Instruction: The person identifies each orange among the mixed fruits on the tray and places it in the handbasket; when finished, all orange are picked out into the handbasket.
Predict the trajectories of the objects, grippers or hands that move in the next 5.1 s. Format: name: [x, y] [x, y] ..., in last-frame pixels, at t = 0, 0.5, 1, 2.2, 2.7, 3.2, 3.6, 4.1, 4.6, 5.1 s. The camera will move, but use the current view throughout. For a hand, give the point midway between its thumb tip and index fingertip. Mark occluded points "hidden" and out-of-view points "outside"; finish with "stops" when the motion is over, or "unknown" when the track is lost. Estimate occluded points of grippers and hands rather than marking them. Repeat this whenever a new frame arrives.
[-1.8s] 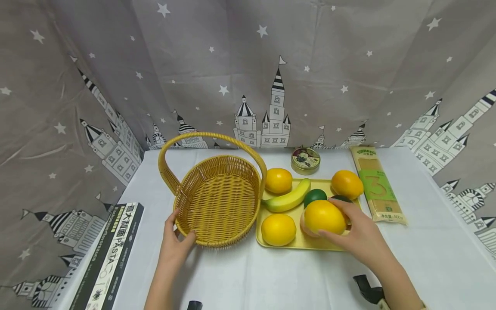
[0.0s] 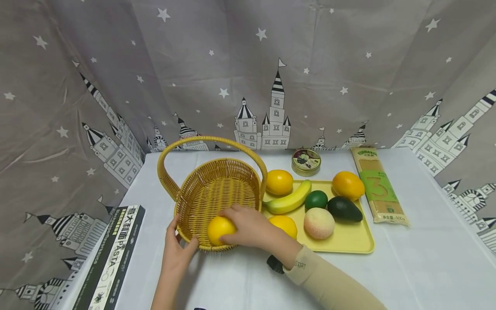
deep orange citrus fruit: [348, 186] [348, 186] [348, 186] [338, 176] [305, 181] [242, 200] [207, 200] [193, 211] [196, 212] [209, 205]
right hand: [211, 225] [254, 201] [336, 175] [326, 170] [292, 176] [227, 196] [194, 197] [181, 208] [184, 210] [202, 204]

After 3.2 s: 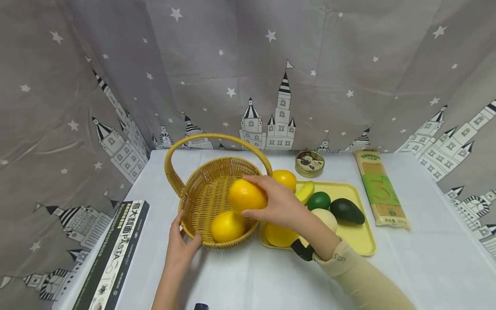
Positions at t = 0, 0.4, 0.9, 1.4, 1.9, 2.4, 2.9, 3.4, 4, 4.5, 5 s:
deep orange citrus fruit: [248, 197] [213, 196] [198, 207] [201, 209] [215, 201] [208, 206] stops
yellow-orange citrus fruit: [281, 232] [281, 232] [281, 232] [281, 232] [281, 232] [281, 232] [281, 232] [281, 229] [280, 230] [277, 222] [251, 207]
right hand: [233, 193] [200, 194] [186, 205] [189, 207] [208, 200] [247, 200] [267, 216] [265, 225] [265, 226] [261, 218] [235, 203]

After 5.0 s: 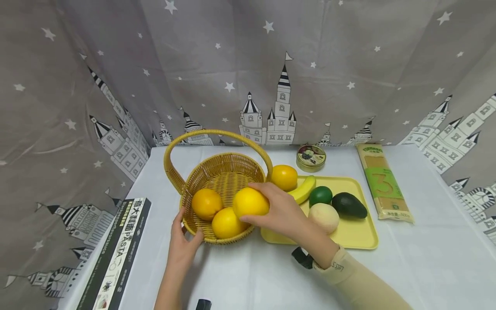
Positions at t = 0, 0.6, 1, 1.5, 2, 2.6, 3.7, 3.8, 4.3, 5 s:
yellow-orange citrus fruit: [251, 204] [232, 191] [234, 195] [236, 196] [243, 193] stops
yellow-orange citrus fruit: [284, 177] [284, 177] [284, 177] [284, 177] [284, 177] [284, 177] [283, 176] [284, 174] [291, 171] [261, 191]
right hand: [235, 200] [217, 188] [220, 190] [224, 191] [252, 174] [278, 160] [271, 173] [273, 171] [280, 167] [249, 186]

